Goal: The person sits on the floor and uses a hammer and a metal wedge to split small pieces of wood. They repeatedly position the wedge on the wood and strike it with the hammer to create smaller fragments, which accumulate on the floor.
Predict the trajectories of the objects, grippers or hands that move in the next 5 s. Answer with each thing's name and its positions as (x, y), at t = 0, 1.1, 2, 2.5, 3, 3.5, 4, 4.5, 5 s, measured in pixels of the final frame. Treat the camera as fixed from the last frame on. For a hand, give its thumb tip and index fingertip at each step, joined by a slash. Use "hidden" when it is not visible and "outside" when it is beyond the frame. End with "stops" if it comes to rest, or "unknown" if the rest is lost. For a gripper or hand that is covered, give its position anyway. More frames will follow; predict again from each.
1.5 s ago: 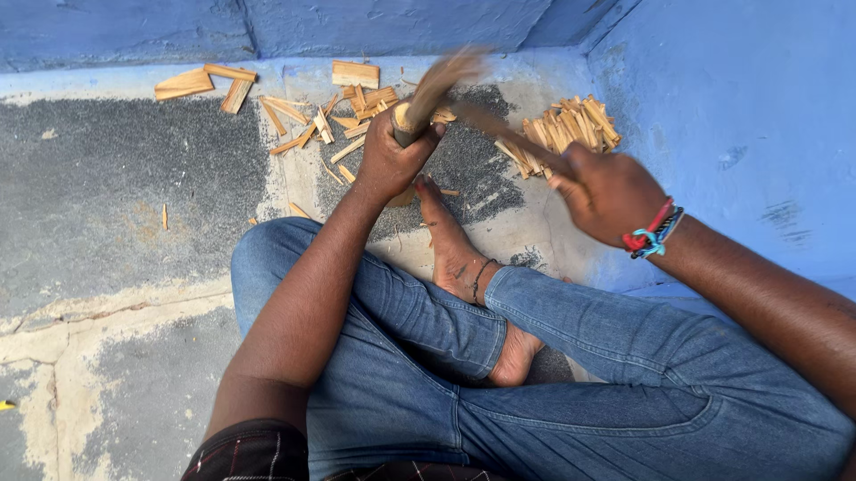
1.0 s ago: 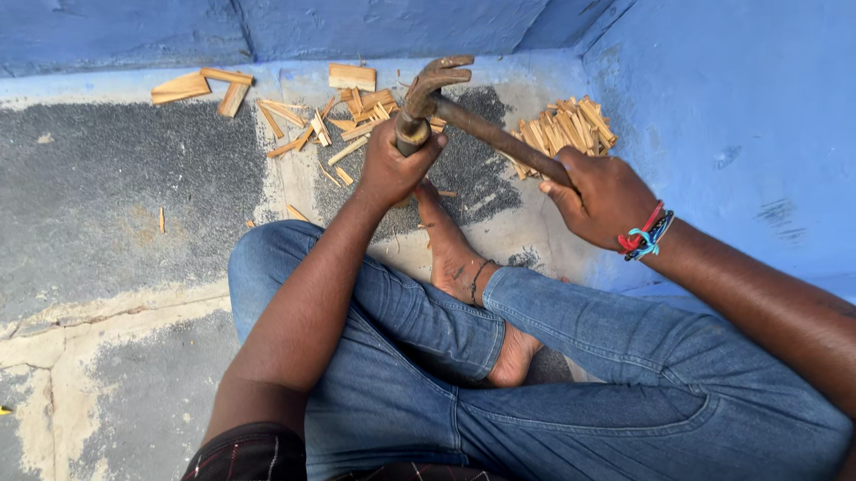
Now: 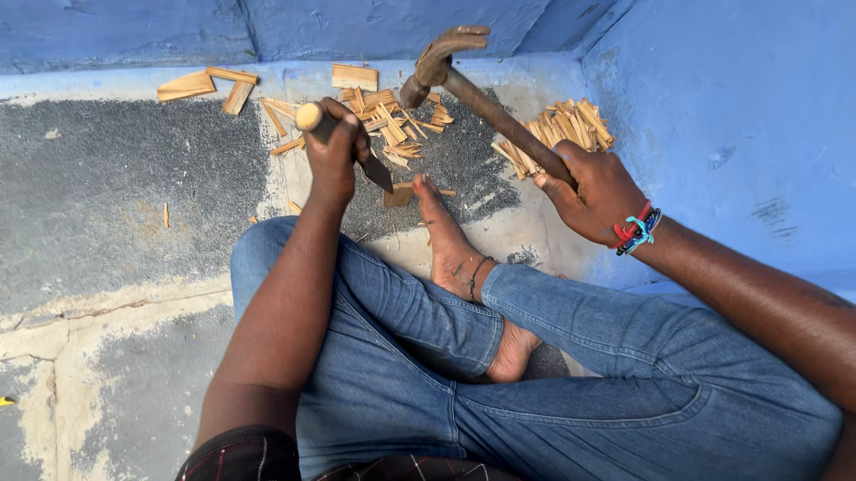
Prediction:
claw hammer: (495, 114) (495, 121) (489, 101) (488, 116) (511, 102) (510, 118) (502, 103) (482, 127) (512, 95)
wide metal chisel with handle: (353, 150) (354, 149) (385, 127) (410, 139) (413, 137) (406, 136) (405, 140) (404, 143) (372, 142)
left hand: (352, 118)/(349, 122) (364, 115)/(358, 124) (417, 99)/(404, 107) (449, 132)/(430, 129) (448, 131)/(432, 127) (438, 131)/(422, 126) (438, 132)/(420, 129) (436, 136)/(419, 135) (407, 131)/(396, 136)
right hand: (538, 182)/(557, 178) (539, 187)/(558, 183) (533, 183)/(551, 182) (535, 175)/(556, 171) (558, 165)/(582, 156) (552, 167)/(568, 152) (543, 165)/(565, 151) (535, 180)/(554, 163) (548, 166)/(569, 158)

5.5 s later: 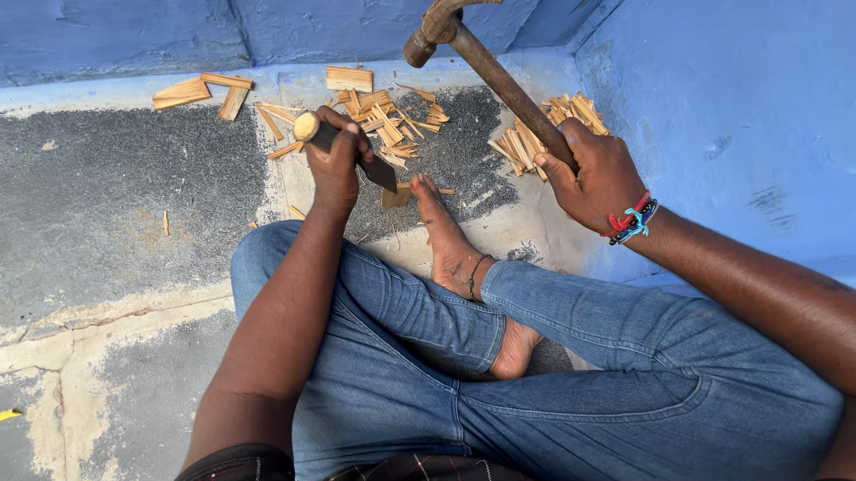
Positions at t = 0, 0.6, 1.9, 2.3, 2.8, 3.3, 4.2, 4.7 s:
claw hammer: (506, 87) (509, 74) (566, 149) (547, 151) (461, 136) (441, 163) (480, 211) (480, 211)
wide metal chisel with handle: (354, 152) (345, 163) (426, 397) (360, 448) (360, 448) (360, 448) hidden hidden
thin wood strip: hidden (380, 213) hidden hidden hidden hidden (366, 120) (356, 108)
left hand: (353, 127)/(348, 129) (330, 127)/(328, 127) (441, 415)/(434, 353) (460, 404)/(469, 331) (347, 270)/(358, 222) (311, 237)/(308, 215) (361, 121)/(366, 95) (351, 106)/(352, 88)
right hand: (538, 158)/(564, 158) (543, 155)/(561, 156) (598, 140)/(602, 133) (571, 140)/(572, 133) (495, 125)/(488, 123) (463, 171)/(451, 163) (396, 232)/(386, 215) (398, 242)/(393, 223)

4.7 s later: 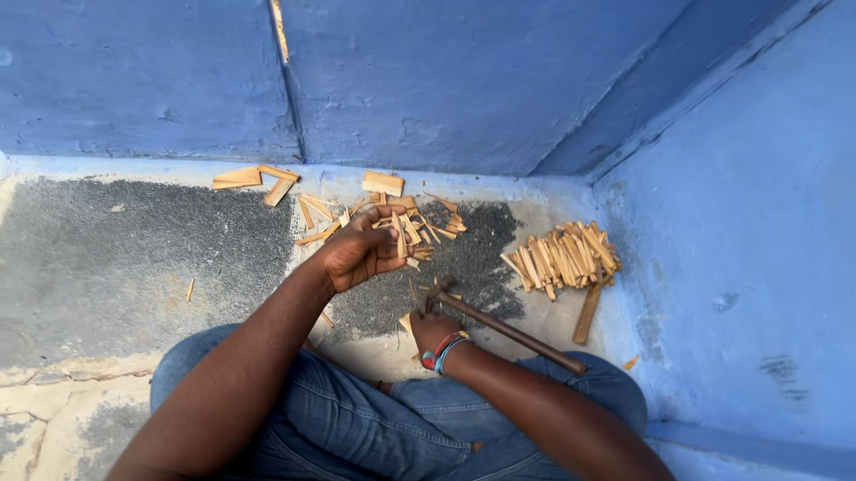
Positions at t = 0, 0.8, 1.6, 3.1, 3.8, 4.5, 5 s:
flat rectangular wood block: (408, 323) (433, 242) (421, 249) (445, 275) (438, 268) (429, 226) (425, 254)
thin wood strip: (399, 237) (409, 257) hidden hidden hidden hidden hidden
left hand: (396, 231)/(401, 211) (427, 264)/(425, 258) (422, 245)/(425, 264) (450, 278)/(448, 262) (447, 308)/(437, 293) (446, 267)/(433, 275) (438, 297)/(435, 289)
right hand: (420, 338)/(419, 319) (435, 271)/(436, 264) (423, 281)/(418, 291) (436, 294)/(444, 277) (443, 302)/(444, 288) (450, 261)/(446, 270) (437, 290)/(444, 298)

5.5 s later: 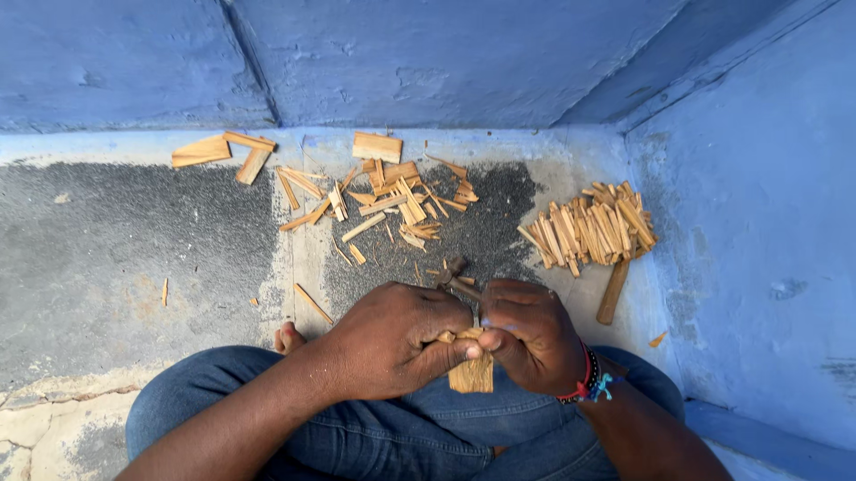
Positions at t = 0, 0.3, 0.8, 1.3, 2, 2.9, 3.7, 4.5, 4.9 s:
wide metal chisel with handle: hidden hidden hidden hidden outside (503, 306) (445, 324) stops
flat rectangular wood block: (468, 361) (462, 346) (431, 283) (409, 273) (406, 247) (374, 191) (355, 213) stops
left hand: (479, 355)/(455, 345) (470, 333)/(441, 331) (433, 277)/(406, 281) (413, 260)/(416, 244) (400, 244)/(401, 255) (391, 214)/(346, 150) (345, 195)/(346, 168) (335, 196)/(354, 179) (336, 192)/(354, 177)
right hand: (478, 335)/(502, 333) (470, 323)/(493, 325) (465, 282)/(480, 288) outside outside (502, 361)/(479, 321) (456, 378)/(454, 311) (456, 379)/(446, 317) (458, 378)/(449, 315)

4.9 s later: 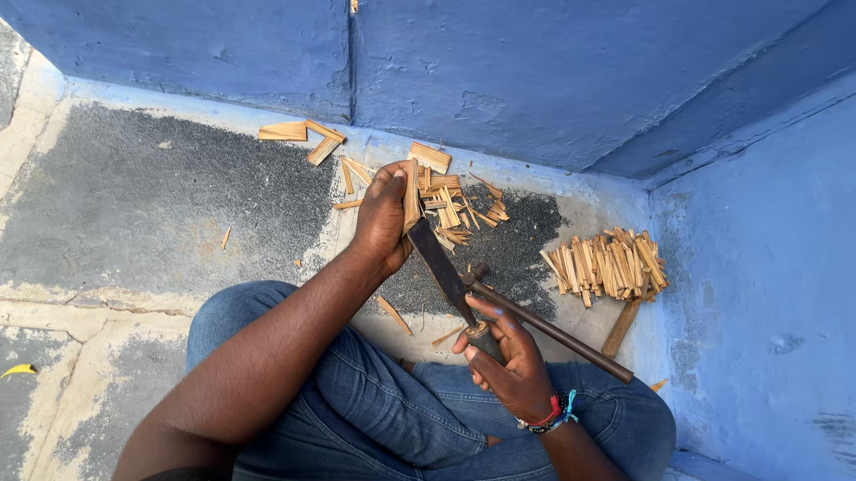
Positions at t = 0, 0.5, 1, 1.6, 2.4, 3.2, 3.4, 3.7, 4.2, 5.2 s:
left hand: (400, 173)/(416, 166) (400, 167)/(414, 162) (398, 168)/(412, 162) (399, 167)/(413, 159) (387, 160)/(396, 151) (393, 164)/(395, 152) stops

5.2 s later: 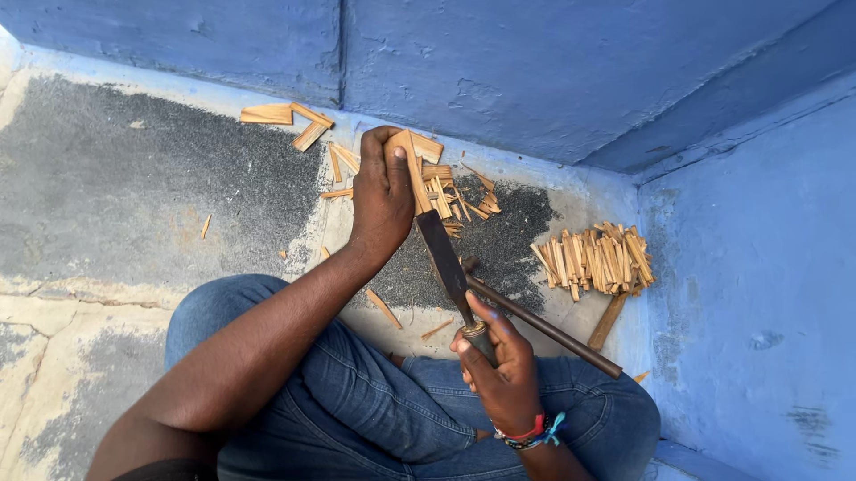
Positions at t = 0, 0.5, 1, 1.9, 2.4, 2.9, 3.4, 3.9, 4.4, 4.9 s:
wide metal chisel with handle: (461, 302) (462, 306) (460, 304) (460, 304) (458, 302) (439, 308) (381, 422) (368, 453) (378, 448) (378, 448)
flat rectangular wood block: (412, 172) (413, 176) (414, 177) (417, 173) (419, 175) (380, 152) (397, 172) (433, 224) (466, 260) (470, 291)
left hand: (396, 148)/(397, 136) (397, 150)/(399, 137) (398, 150)/(401, 140) (400, 146)/(403, 132) (406, 149)/(409, 135) (362, 126)/(361, 120) (400, 144)/(398, 138) (447, 217)/(443, 193) (470, 265)/(475, 233) (474, 260)/(492, 268)
right hand: (460, 347)/(471, 298) (472, 344)/(470, 295) (463, 344)/(467, 295) (481, 342)/(463, 297) (476, 341)/(459, 296) (442, 347)/(434, 322) (422, 446)/(404, 416) (407, 458)/(379, 429) (456, 330)/(466, 317) (469, 317)/(474, 312)

